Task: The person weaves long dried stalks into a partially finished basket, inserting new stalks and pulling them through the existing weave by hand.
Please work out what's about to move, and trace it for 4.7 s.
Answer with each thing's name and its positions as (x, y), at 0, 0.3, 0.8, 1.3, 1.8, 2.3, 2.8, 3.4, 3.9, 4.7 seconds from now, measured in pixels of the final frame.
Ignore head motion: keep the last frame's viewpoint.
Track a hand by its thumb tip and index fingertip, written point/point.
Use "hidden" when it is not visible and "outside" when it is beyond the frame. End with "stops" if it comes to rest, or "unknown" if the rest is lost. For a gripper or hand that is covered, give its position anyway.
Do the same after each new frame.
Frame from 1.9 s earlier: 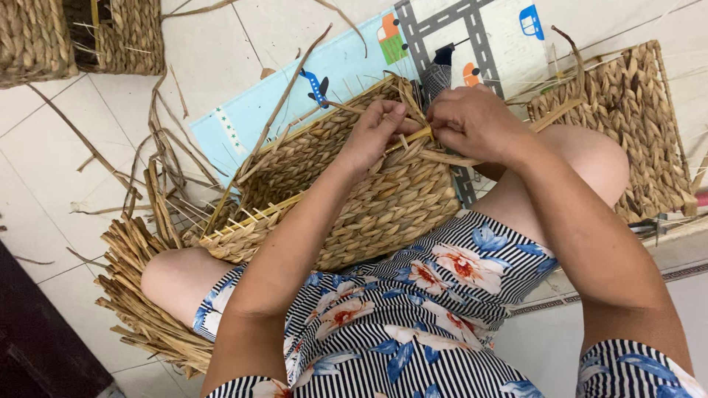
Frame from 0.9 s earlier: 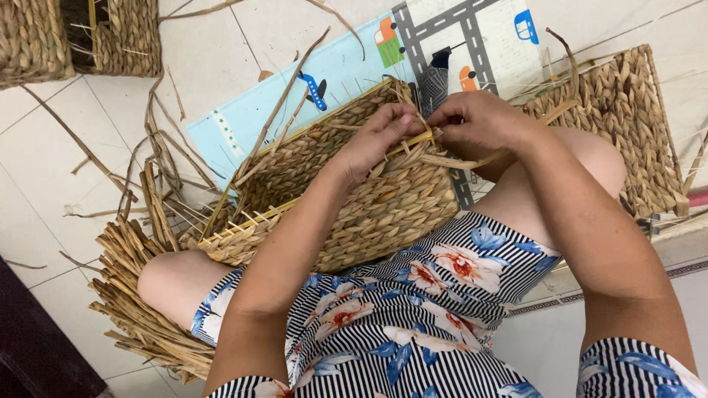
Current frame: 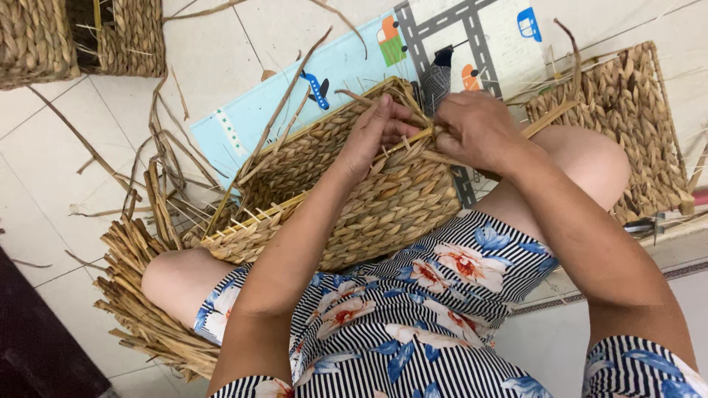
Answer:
partially woven rectangular basket: (337, 184) (339, 187) (339, 186) (335, 185) (336, 185) (333, 183) (343, 180) (335, 186) (360, 175) (335, 181)
forked pair of dried stalks: (393, 113) (440, 129) (461, 134) (580, 101) (550, 105) (546, 66) (542, 79) (439, 50) (426, 132) (323, 119)
long flat dried stalk: (540, 124) (540, 124) (540, 124) (540, 124) (540, 124) (540, 124) (492, 165) (446, 204) outside (301, 390)
left hand: (384, 97)/(405, 117) (378, 95)/(407, 116) (377, 96)/(404, 114) (375, 93)/(403, 112) (406, 90)/(412, 100) (436, 110)/(434, 108) (431, 121)/(433, 102) (383, 127)/(382, 117) (296, 260)/(298, 247) (252, 243)/(246, 241)
right hand: (443, 134)/(446, 124) (450, 144)/(455, 129) (474, 154)/(472, 145) (561, 143)/(567, 95) (448, 117)/(457, 119) (465, 106)/(467, 103) (440, 117)/(449, 111) (426, 179)/(423, 167) (439, 69)/(438, 33) (369, 50)/(377, 32)

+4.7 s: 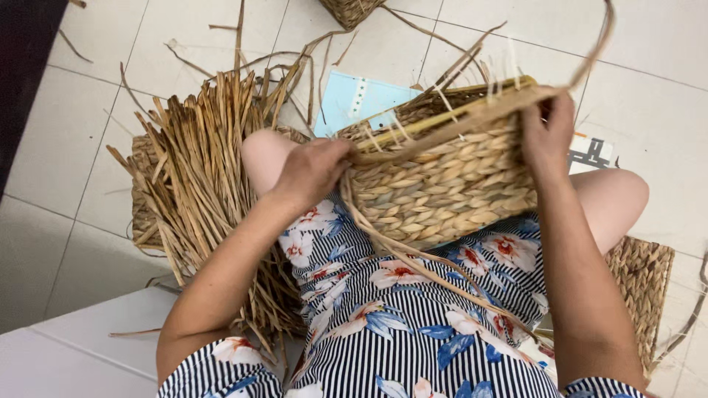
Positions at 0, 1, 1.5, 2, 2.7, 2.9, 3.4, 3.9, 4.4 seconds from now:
partially woven rectangular basket: (442, 164) (430, 138) (433, 140) (433, 138) (438, 140) stops
forked pair of dried stalks: (509, 105) (481, 217) (489, 118) (491, 136) (469, 153) (510, 132) (499, 78) (500, 96) (486, 148)
long flat dried stalk: (415, 260) (394, 259) (390, 254) (389, 256) (386, 183) (526, 188) (470, 213) (448, 232) (447, 220)
left hand: (348, 157)/(348, 151) (347, 156)/(351, 148) (351, 146)/(349, 139) (361, 140)/(354, 142) (369, 138)/(366, 137) (379, 149)/(378, 140) (369, 148)/(370, 142) (374, 144)/(376, 139) (372, 133)/(366, 127)
right hand: (529, 101)/(539, 96) (481, 137)/(489, 122) (374, 172)/(366, 159) (418, 151)/(417, 146) (409, 193)/(405, 180) (430, 124)/(426, 120) (379, 149)/(379, 146) (425, 138)/(418, 121) (444, 149)/(459, 145)

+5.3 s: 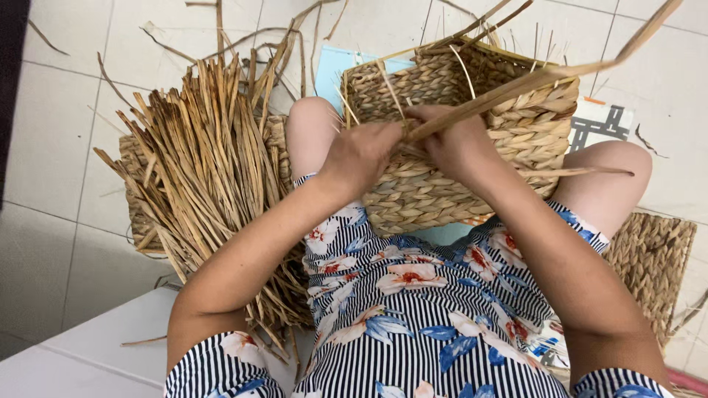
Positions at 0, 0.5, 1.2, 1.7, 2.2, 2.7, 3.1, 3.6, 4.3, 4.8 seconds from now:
forked pair of dried stalks: (520, 172) (498, 183) (496, 184) (534, 173) (509, 72) (560, 118) (544, 96) (469, 261) (467, 254) (439, 179)
long flat dried stalk: (542, 77) (516, 108) (526, 120) (557, 141) (552, 192) (544, 208) (549, 194) (563, 194) stops
left hand: (398, 139)/(395, 137) (401, 128)/(406, 124) (404, 118)/(409, 105) (413, 132)/(417, 125) (419, 132)/(412, 126) (414, 141)/(414, 135) (418, 142)/(421, 130) (401, 158)/(411, 139) (413, 140)/(420, 142) (408, 141)/(418, 143)
right hand: (412, 131)/(407, 117) (451, 132)/(449, 122) (449, 145)/(459, 134) (450, 151)/(455, 144) (438, 162)/(442, 152) (425, 121)/(435, 124) (448, 141)/(452, 130) (425, 143)/(428, 139) (420, 151)/(432, 147) (416, 155)/(419, 148)

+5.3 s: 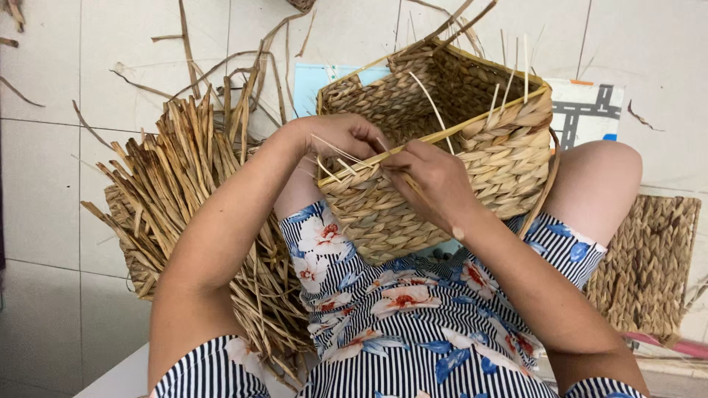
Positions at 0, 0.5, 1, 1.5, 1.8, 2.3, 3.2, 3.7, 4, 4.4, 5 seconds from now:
partially woven rectangular basket: (434, 147) (430, 148) (430, 148) (439, 150) (437, 148) (449, 147) (434, 149) stops
forked pair of dried stalks: (426, 199) (407, 194) (369, 111) (496, 80) (495, 97) (514, 112) (554, 160) (561, 185) (556, 209) (465, 278) (439, 292)
long flat dried stalk: (529, 221) (529, 221) (486, 293) (500, 280) (500, 280) (500, 280) (500, 280) (523, 265) (380, 315) (360, 295) (347, 261)
left hand: (371, 150)/(389, 150) (363, 147)/(377, 145) (361, 101)/(343, 129) (428, 136)/(425, 132) (441, 127)/(427, 146) (462, 131)/(460, 154) (405, 155)/(412, 151) (423, 211)/(435, 196) (399, 204)/(400, 193) (392, 187)/(399, 185) (386, 174)/(386, 174)
right hand: (387, 173)/(389, 163) (436, 249)/(438, 210) (500, 335)/(484, 291) (445, 195)/(445, 173) (438, 162)/(442, 141) (459, 172)/(464, 168) (438, 192)/(441, 185) (442, 177)/(442, 168) (435, 193)/(435, 187) (411, 197)/(408, 186) (405, 190)/(409, 185)

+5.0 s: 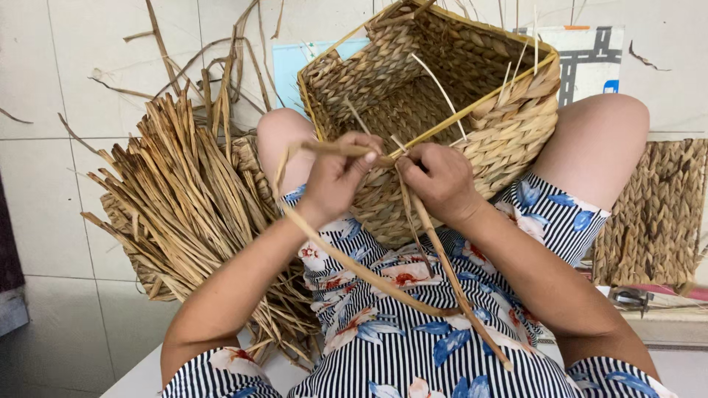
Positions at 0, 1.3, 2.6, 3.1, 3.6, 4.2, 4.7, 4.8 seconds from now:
forked pair of dried stalks: (448, 271) (442, 262) (438, 275) (417, 279) (415, 255) (391, 155) (390, 147) (391, 140)
long flat dried stalk: (343, 260) (392, 315) stops
left hand: (377, 155)/(377, 155) (370, 160)/(382, 160) (388, 163)/(396, 153) (388, 165)/(396, 162) (386, 160)/(403, 146) (385, 153)/(395, 143) (379, 139)/(392, 128) (381, 140)/(401, 128)
right hand: (401, 168)/(403, 163) (397, 192)/(395, 172) (403, 193)/(404, 177) (396, 188)/(399, 174) (395, 189)/(401, 174) (409, 171)/(410, 164) stops

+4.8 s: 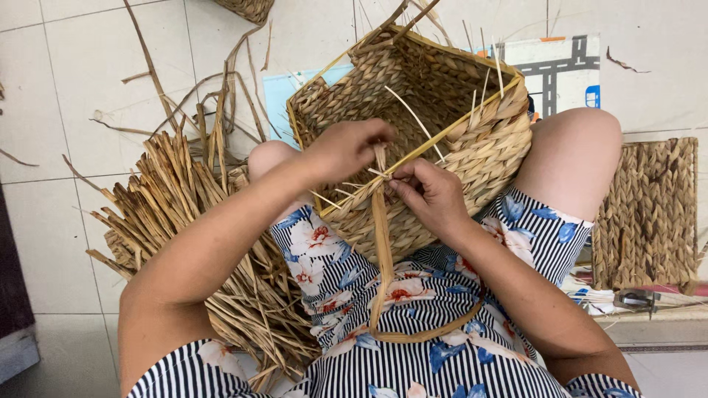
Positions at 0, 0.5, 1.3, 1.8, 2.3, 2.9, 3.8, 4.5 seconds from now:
partially woven rectangular basket: (409, 137) (412, 138) (417, 137) (411, 136) (435, 124) (456, 134) (451, 149) (425, 154)
forked pair of dried stalks: (379, 153) (363, 145) (336, 132) (291, 163) (312, 164) hidden hidden hidden
long flat dried stalk: (375, 321) (375, 321) (375, 321) (381, 300) (533, 180) (418, 269) (416, 271) (314, 276)
left hand: (370, 152)/(388, 140) (352, 133)/(358, 126) (311, 126)/(330, 88) (364, 173)/(370, 165) (387, 163)/(397, 155) (423, 205)/(428, 194) (415, 246)/(415, 232) (273, 316)/(271, 301)
right hand: (393, 183)/(398, 175) (393, 182)/(399, 173) (396, 180)/(402, 175) (382, 193)/(382, 182) (436, 126)/(437, 127) (428, 158)/(440, 148) (441, 170)/(433, 179) (408, 217)/(402, 206)

